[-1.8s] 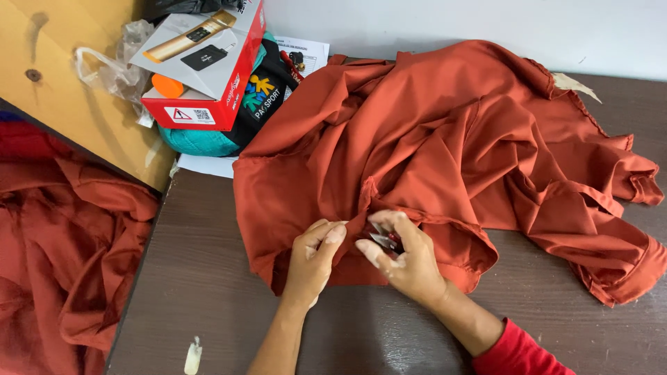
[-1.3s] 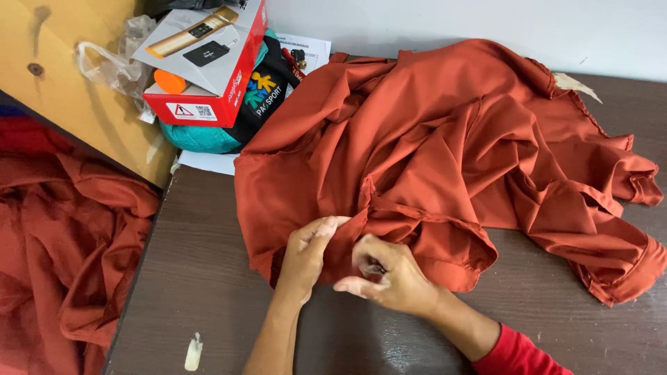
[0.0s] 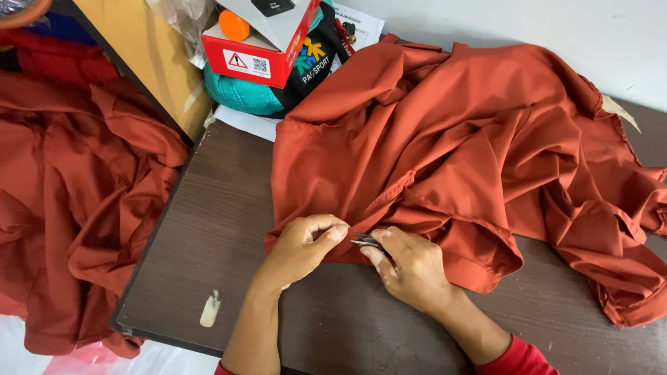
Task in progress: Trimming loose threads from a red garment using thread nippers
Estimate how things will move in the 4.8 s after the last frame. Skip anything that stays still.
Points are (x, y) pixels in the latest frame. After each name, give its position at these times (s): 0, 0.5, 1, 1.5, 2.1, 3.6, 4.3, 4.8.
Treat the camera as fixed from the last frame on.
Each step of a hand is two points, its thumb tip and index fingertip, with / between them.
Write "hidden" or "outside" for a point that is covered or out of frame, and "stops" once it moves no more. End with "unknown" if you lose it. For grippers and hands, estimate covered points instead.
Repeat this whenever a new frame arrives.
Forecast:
thread nippers: (370, 242) (371, 244) (379, 302) (378, 273) (398, 256) (369, 273) (366, 284) (352, 300)
left hand: (341, 228)/(351, 238) (345, 228)/(354, 234) (318, 255)/(321, 255) (343, 260)/(348, 243) (353, 264)/(356, 268) (338, 262)/(341, 262) (315, 300)/(322, 298) (323, 317)/(326, 317)
right hand: (363, 247)/(372, 237) (362, 251)/(366, 239) (349, 315)/(355, 308) (358, 273)/(365, 257) (373, 252)/(388, 264) (360, 282)/(370, 268) (359, 294)/(368, 275) (349, 302)/(363, 301)

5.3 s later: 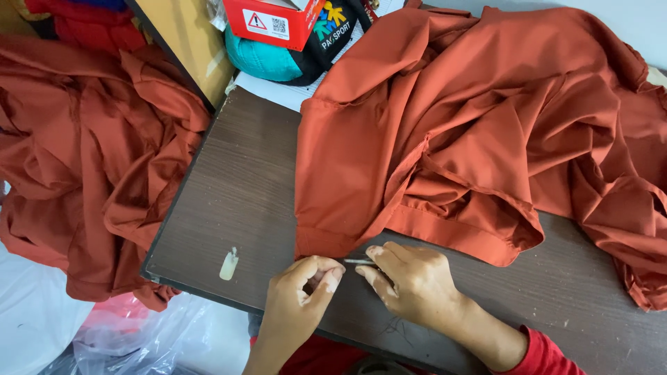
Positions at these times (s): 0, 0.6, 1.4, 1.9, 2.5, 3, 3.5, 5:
rust-red garment: (493, 132) (492, 132) (502, 134) (512, 136) (513, 133) (508, 134) (509, 130) (510, 119)
thread nippers: (364, 262) (395, 238) (389, 268) (404, 260) (389, 280) (398, 295) (438, 208) (457, 159)
left hand: (336, 275)/(340, 276) outside/(372, 372) (350, 261)/(358, 252) (343, 259)/(356, 241) (344, 259)/(360, 242) (311, 255)/(330, 232) (402, 194)/(403, 186) (406, 140)/(407, 138)
right hand: (360, 265)/(374, 262) (378, 245)/(386, 234) (369, 258)/(371, 247) (373, 249)/(379, 240) (376, 261)/(374, 263) (375, 275)/(377, 284) (420, 193)/(410, 193) (433, 146)/(422, 149)

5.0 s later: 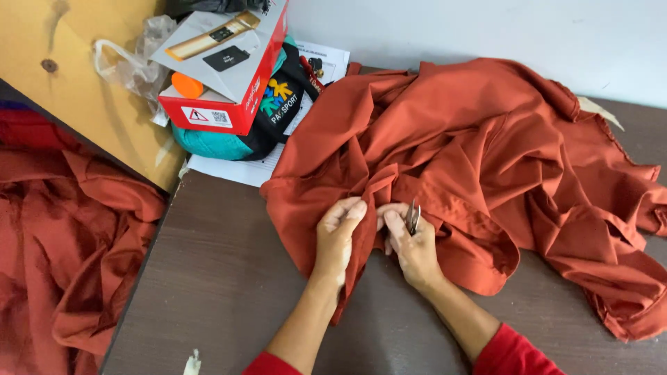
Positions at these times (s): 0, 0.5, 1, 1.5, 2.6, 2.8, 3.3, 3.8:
thread nippers: (414, 219) (406, 233) (420, 221) (432, 214) (453, 211) (435, 237) (437, 234) (430, 256)
left hand: (363, 204)/(365, 200) (367, 216)/(374, 211) (397, 243)/(402, 232) (364, 218)/(362, 213) (372, 221)/(362, 234) (376, 228)/(372, 243) (384, 248)/(386, 230) (391, 248)/(396, 240)
right hand: (389, 209)/(379, 212) (384, 225)/(383, 231) (396, 218)/(398, 232) (413, 222)/(425, 224) (435, 204)/(430, 201) (406, 235)/(414, 244) (410, 237)/(413, 244) (404, 250)/(402, 263)

